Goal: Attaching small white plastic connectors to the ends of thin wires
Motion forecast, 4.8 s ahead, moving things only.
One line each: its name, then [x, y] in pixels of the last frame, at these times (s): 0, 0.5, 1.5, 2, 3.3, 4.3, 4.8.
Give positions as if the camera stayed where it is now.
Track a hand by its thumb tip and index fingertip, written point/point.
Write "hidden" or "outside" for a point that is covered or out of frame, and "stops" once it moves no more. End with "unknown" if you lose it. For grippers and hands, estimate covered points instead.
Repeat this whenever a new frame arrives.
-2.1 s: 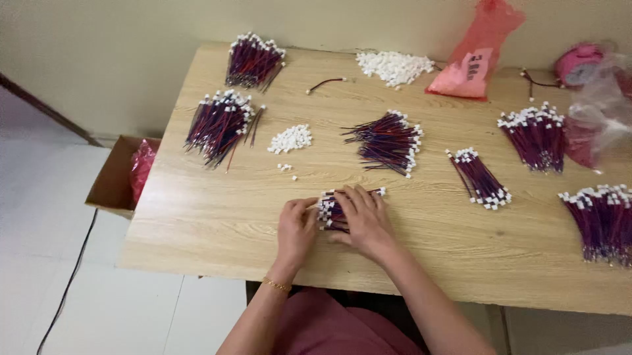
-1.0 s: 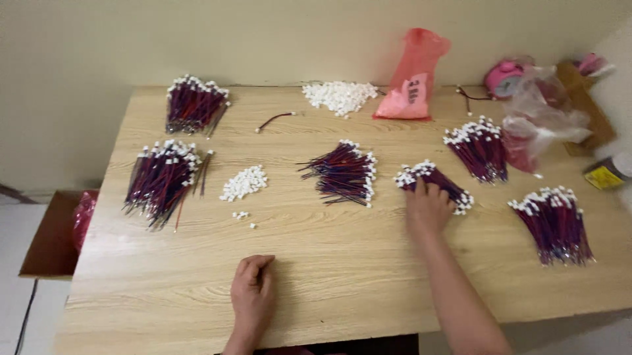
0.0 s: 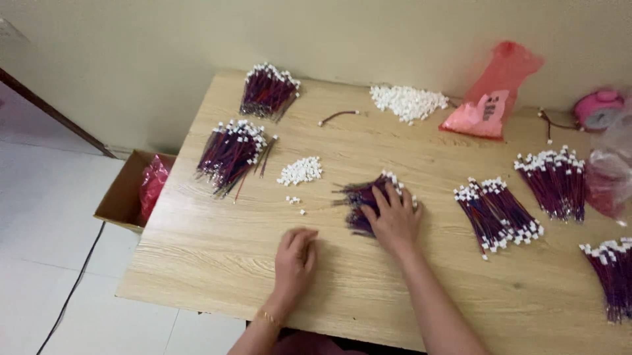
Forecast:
small pile of white connectors: [303, 170] [304, 166] [290, 223] [289, 234] stops
red and blue wire pair: hidden hidden [386, 250] [384, 267] [364, 275] [358, 269] [362, 270]
left hand: [311, 243]/[316, 232] [329, 169]/[327, 156] [308, 229]/[310, 222] [385, 269]/[389, 249] [342, 267]/[346, 262] [343, 269]/[348, 271] [317, 217]/[313, 210]
right hand: [363, 206]/[375, 189] [391, 255]/[402, 234] [392, 260]/[399, 258] [393, 273]/[395, 267] [368, 274]/[365, 278] [363, 270]/[363, 261] [362, 272]/[360, 278]

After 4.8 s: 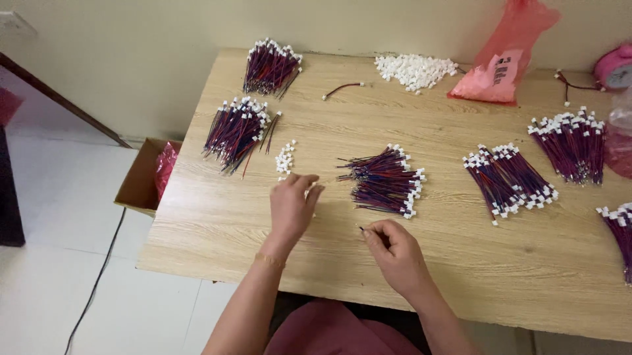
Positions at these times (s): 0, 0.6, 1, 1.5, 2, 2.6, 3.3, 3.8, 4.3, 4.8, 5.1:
red and blue wire pair: [367, 232] [378, 228] [365, 243] [366, 242] [359, 245] [354, 244] [357, 240] [351, 240] [362, 246] [350, 255] [350, 255]
red and blue wire pair: hidden hidden hidden hidden hidden hidden hidden hidden [385, 206] [391, 197] [381, 222]
small white plastic connector: hidden hidden [351, 223] [352, 228] [355, 230] [344, 227] [348, 228] [342, 233] [337, 238] [331, 244] [331, 244]
left hand: [323, 184]/[319, 178] [342, 201]/[341, 195] [343, 221]/[350, 215] [344, 226]/[350, 220] [349, 227]/[355, 223] [336, 222]/[342, 218] [341, 224]/[346, 220] [337, 235]/[341, 229] [334, 237]/[337, 229] [347, 229]/[349, 216] [386, 232]/[383, 207]
right hand: [367, 234]/[365, 240] [371, 230]/[372, 229] [364, 236]/[363, 238] [362, 239]/[365, 242] [360, 238]/[361, 241] [350, 240]/[350, 241] [357, 234]/[360, 240] [359, 241]/[361, 234] [403, 218]/[410, 208] [421, 205]/[421, 198] [392, 227]/[393, 220]

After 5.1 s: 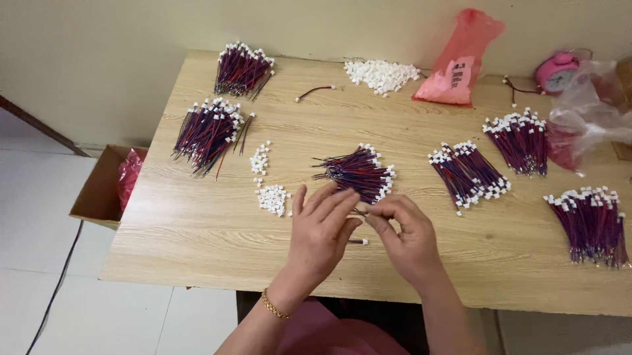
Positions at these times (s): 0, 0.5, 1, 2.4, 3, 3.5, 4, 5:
red and blue wire pair: [357, 211] [350, 217] [336, 226] [335, 229] stops
left hand: [363, 220]/[359, 196] [318, 222]/[323, 225] [334, 229]/[334, 231] [313, 227]/[311, 213] [299, 215]/[297, 212] [315, 224]/[322, 220] [316, 225]/[324, 222] [319, 220]/[325, 215]
right hand: [368, 215]/[369, 209] [382, 213]/[382, 208] [337, 224]/[337, 223] [339, 230]/[337, 228] [335, 231]/[335, 231] [332, 233]/[334, 235] [333, 235]/[336, 238] [329, 229]/[327, 225]

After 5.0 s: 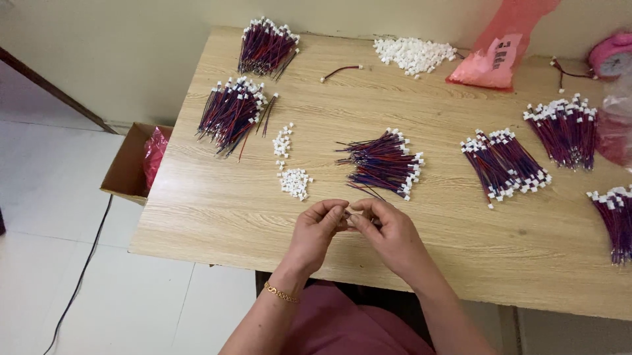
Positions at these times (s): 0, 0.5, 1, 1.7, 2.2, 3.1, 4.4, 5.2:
red and blue wire pair: [368, 190] [368, 190] [368, 190] [375, 192] [387, 194] [375, 212] [356, 218] [362, 210]
small white plastic connector: [346, 214] [346, 214] [346, 215] [339, 219] [334, 222] stops
left hand: [344, 207]/[349, 203] [341, 208]/[346, 206] [342, 212]/[346, 208] [337, 216]/[339, 213] [351, 211]/[356, 198] [342, 216]/[345, 220] [344, 215]/[348, 218] [312, 179]/[312, 177]
right hand: [355, 217]/[352, 212] [354, 219]/[358, 222] [355, 218]/[360, 222] [388, 213]/[399, 203] [405, 208]/[408, 197] [402, 216]/[404, 194] [364, 219]/[362, 219] [362, 214]/[361, 214]

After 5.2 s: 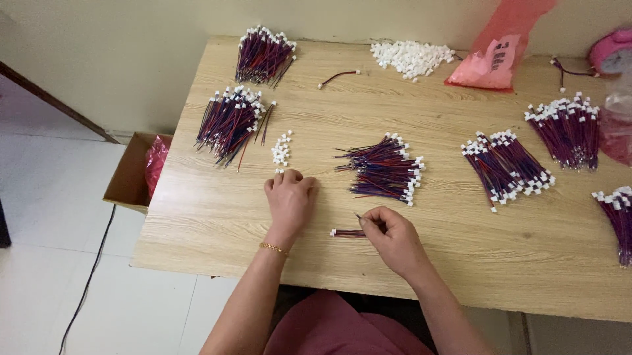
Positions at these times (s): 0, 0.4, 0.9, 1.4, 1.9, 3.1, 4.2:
red and blue wire pair: [363, 219] [364, 217] [360, 233] [359, 235] [359, 236] [360, 228] [364, 249]
small white plastic connector: hidden hidden [345, 223] [348, 227] [352, 229] [348, 223] [343, 246]
left hand: [312, 187]/[312, 185] [325, 191]/[323, 187] [342, 222]/[343, 217] [344, 228]/[348, 220] [350, 229]/[353, 222] [344, 224]/[349, 218] [339, 229]/[341, 222]
right hand: [364, 223]/[362, 222] [366, 221]/[363, 220] [363, 232]/[363, 231] [360, 233]/[364, 234] [361, 232]/[363, 237] [358, 229]/[365, 235] [409, 208]/[419, 200]

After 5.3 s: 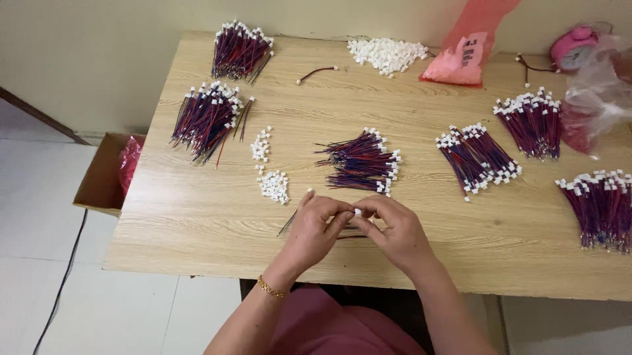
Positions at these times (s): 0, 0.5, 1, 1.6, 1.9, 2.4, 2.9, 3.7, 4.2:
red and blue wire pair: [346, 212] [348, 208] [334, 225] [335, 221] [335, 220] [331, 217] [329, 224] stops
left hand: [351, 214]/[354, 211] [316, 216]/[322, 218] [328, 225]/[331, 226] [333, 222]/[334, 220] [331, 222]/[331, 218] [324, 216]/[328, 217] [323, 226]/[317, 215] [281, 202]/[281, 204] [306, 213]/[313, 210]
right hand: [353, 220]/[354, 206] [380, 205]/[380, 194] [339, 224]/[337, 224] [339, 220]/[337, 220] [339, 220]/[338, 221] [336, 218]/[334, 220] [332, 224]/[332, 223] [332, 227]/[333, 229] [331, 228]/[334, 230]

